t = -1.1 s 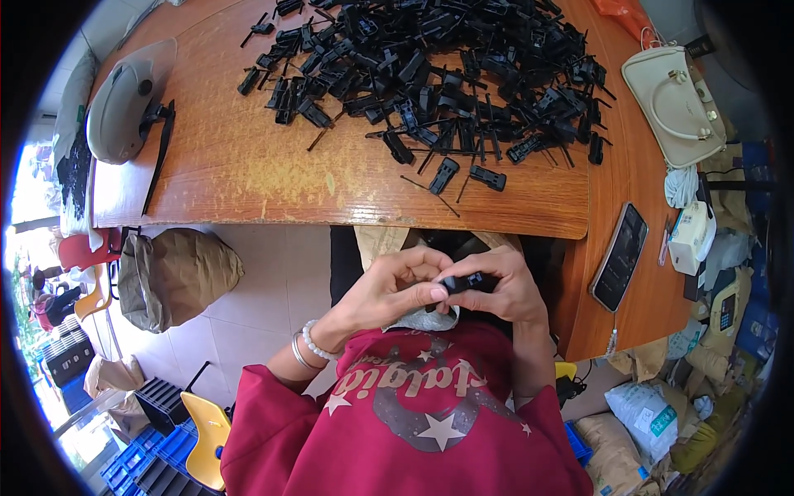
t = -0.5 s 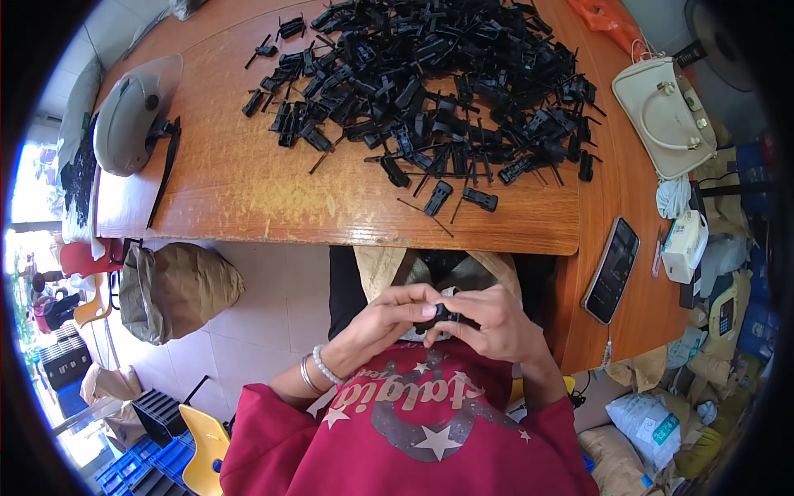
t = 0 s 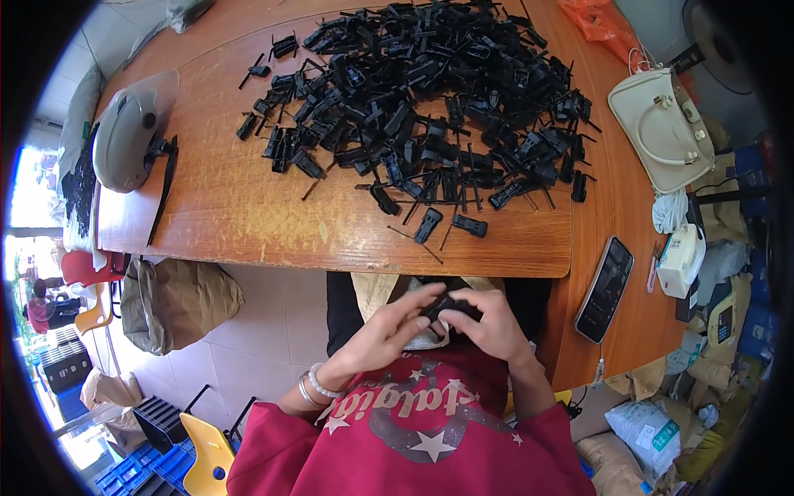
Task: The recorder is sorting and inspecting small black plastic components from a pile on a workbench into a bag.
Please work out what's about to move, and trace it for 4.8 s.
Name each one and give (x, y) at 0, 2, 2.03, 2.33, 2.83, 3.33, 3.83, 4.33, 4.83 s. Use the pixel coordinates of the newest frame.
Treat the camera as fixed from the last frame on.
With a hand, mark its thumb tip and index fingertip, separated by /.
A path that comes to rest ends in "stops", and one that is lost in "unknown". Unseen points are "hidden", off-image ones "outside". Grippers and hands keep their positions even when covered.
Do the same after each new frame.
black plastic component: (427, 224) (427, 224) (427, 224) (427, 224) (439, 320) (431, 343) (431, 343) (433, 336) (431, 320)
small black hand tool: (468, 311) (456, 325) (457, 324) (458, 322) (469, 305) (464, 328) (466, 338) (468, 337) (469, 314)
left hand: (430, 329)/(440, 289) (426, 324)/(433, 299) (426, 323)/(433, 301) (411, 256)/(411, 245) (396, 339)/(420, 323) (416, 360)/(408, 344) (426, 349)/(439, 338) (427, 325)/(444, 327) (431, 332)/(432, 303)
right hand: (445, 318)/(442, 309) (438, 329)/(434, 323) (439, 329)/(435, 323) (442, 326)/(434, 311) (446, 315)/(442, 308) (436, 355)/(429, 334) (432, 348)/(433, 330) (435, 343)/(438, 325) (443, 314)/(449, 319)

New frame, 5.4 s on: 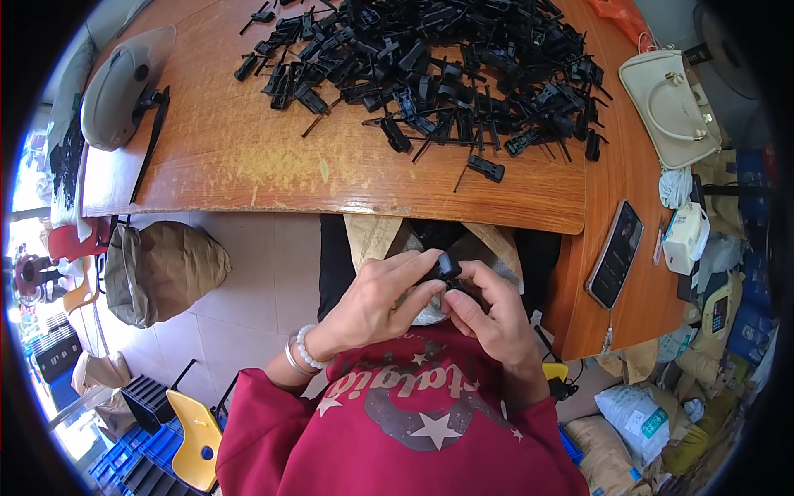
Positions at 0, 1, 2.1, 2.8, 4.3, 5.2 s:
black plastic component: (486, 169) (486, 169) (437, 236) (465, 272) (455, 279) hidden
small black hand tool: (469, 290) (546, 319) (472, 239) (508, 267) (498, 265) (487, 272)
brown woven sack with white lining: (432, 248) (436, 274) (437, 267) stops
left hand: (437, 289)/(443, 253) (420, 351)/(435, 336) (404, 72)/(384, 48) (449, 300)/(457, 258) (449, 323)/(455, 262) (425, 220)/(417, 191)
right hand: (451, 293)/(444, 280) (535, 312)/(538, 311) (449, 241)/(451, 214) (468, 279)/(466, 252) (471, 260)/(470, 288) (455, 267)/(470, 277)

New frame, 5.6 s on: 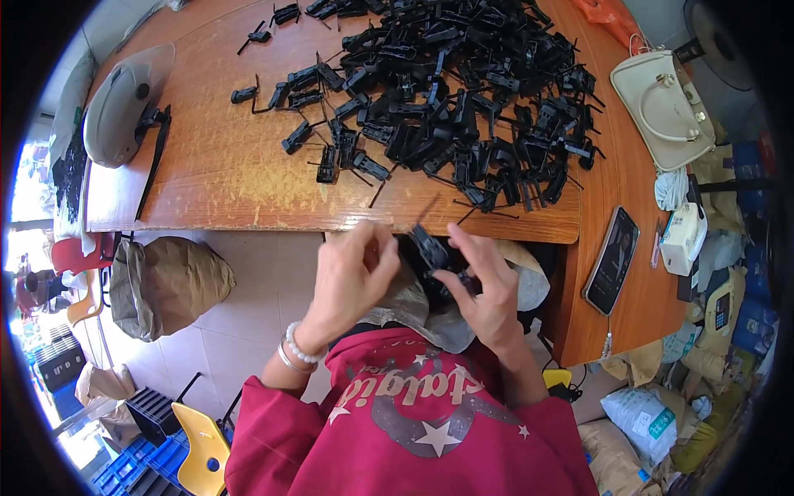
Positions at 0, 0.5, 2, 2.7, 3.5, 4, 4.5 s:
black plastic component: (429, 247) (451, 292) (432, 274) (434, 283) hidden hidden hidden
black plastic component: (347, 146) (347, 146) (347, 146) (347, 146) (351, 152) (447, 269) (447, 283)
small black hand tool: (471, 284) (497, 293) (456, 292) (469, 302) (489, 279) (487, 282) (473, 300)
left hand: (391, 242)/(382, 244) (416, 315)/(432, 272) (432, 296)/(436, 263) (431, 302)/(434, 266) (365, 164)/(344, 155) (458, 300)/(450, 235) (445, 305)/(455, 258)
right hand: (447, 272)/(451, 236) (454, 303)/(452, 282) (457, 296)/(448, 285) (448, 303)/(442, 289) (469, 285)/(471, 274) (458, 291)/(462, 287) (464, 306)/(466, 301)

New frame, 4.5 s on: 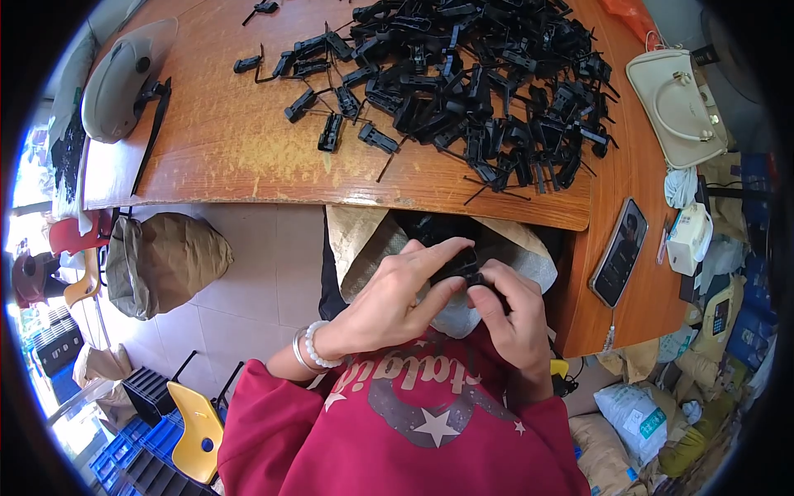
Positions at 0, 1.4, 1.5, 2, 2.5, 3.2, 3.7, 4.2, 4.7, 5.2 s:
black plastic component: (378, 138) (378, 138) (378, 138) (378, 138) (378, 138) (432, 304) (444, 334) (438, 324) (442, 302) (453, 271)
small black hand tool: (481, 283) (492, 281) (484, 296) (481, 303) (470, 303) (468, 284) (476, 318) (470, 318) (473, 309) (490, 272)
left hand: (452, 287)/(465, 237) (439, 290)/(449, 255) (448, 293)/(459, 255) (445, 297)/(459, 263) (386, 178)/(375, 170) (381, 308)/(390, 307) (403, 366)/(425, 309) (417, 326)/(425, 298) (427, 302)/(437, 284) (430, 304)/(448, 253)
right hand: (472, 289)/(474, 284) (473, 291)/(462, 287) (472, 299)/(462, 287) (462, 307)/(456, 297) (462, 305)/(453, 294) (442, 310)/(430, 290) (446, 357)/(439, 325) (439, 346)/(434, 314) (438, 322)/(438, 290) (462, 272)/(470, 264)

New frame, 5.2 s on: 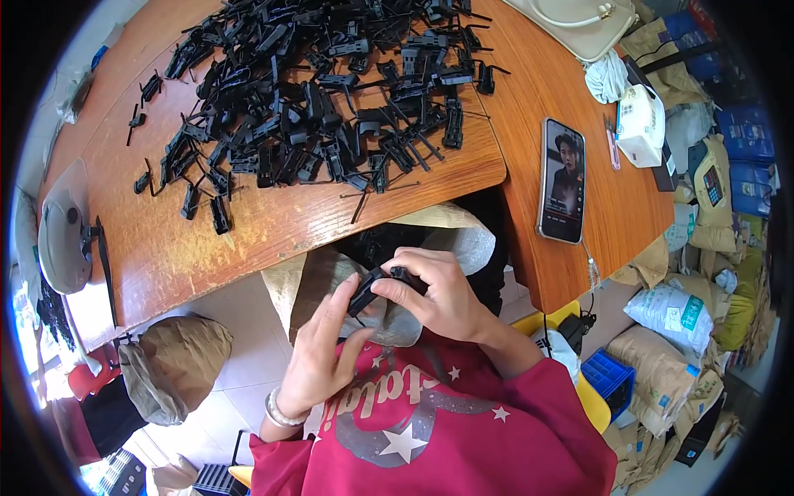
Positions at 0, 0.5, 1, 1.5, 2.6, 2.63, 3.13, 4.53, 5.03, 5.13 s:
black plastic component: (220, 215) (220, 215) (220, 215) (215, 235) (375, 305) (375, 305) (364, 284) (398, 274) (373, 285) (376, 288)
small black hand tool: (406, 277) (403, 283) (410, 289) (415, 284) (409, 303) (408, 303) (413, 275) hidden (407, 302) (411, 303)
left hand: (365, 328)/(353, 278) (375, 320)/(360, 289) (385, 307)/(372, 277) (225, 242)/(216, 241) (371, 305)/(384, 295) (370, 304)/(384, 293) (365, 310)/(364, 261) (401, 293)/(390, 256) (378, 313)/(376, 273) (378, 314)/(373, 275)
right hand: (374, 291)/(384, 277) (371, 292)/(388, 302) (377, 290)/(400, 297) (381, 291)/(395, 293) (376, 322)/(364, 293) (377, 321)/(365, 292) (381, 286)/(384, 268) (421, 274)/(417, 284) (395, 313)/(384, 295) (397, 314)/(388, 299)

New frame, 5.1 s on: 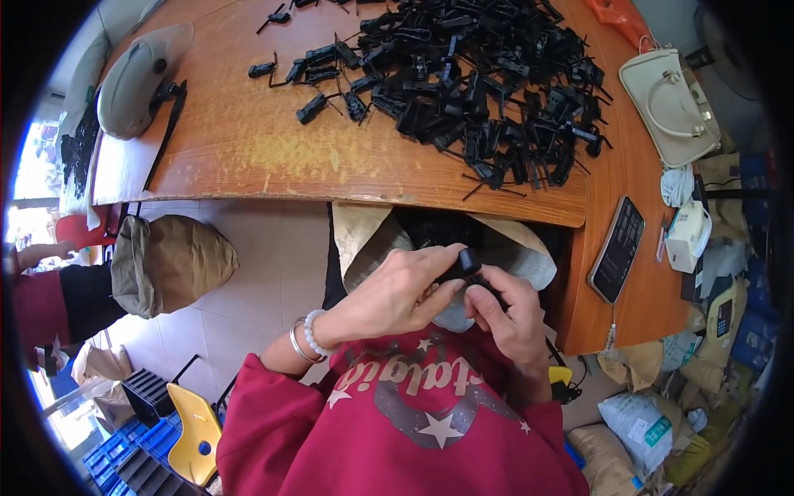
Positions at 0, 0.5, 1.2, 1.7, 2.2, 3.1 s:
small black hand tool: (484, 288) (477, 292) (469, 296) (503, 282) (556, 297) hidden
black plastic component: (262, 69) (262, 69) (287, 80) (321, 131) (292, 126) (292, 126)
black plastic component: (279, 17) (279, 17) (279, 17) (279, 17) (288, 12) (281, 62)
left hand: (450, 285)/(463, 249) (461, 283)/(463, 248) (350, 86)/(336, 61) (320, 102)/(312, 83) (315, 20)/(303, 5) (335, 67)/(331, 55)
right hand: (470, 291)/(463, 277) (475, 288)/(462, 287) (459, 303)/(447, 290) (472, 285)/(465, 275) (492, 240)/(402, 171) unknown

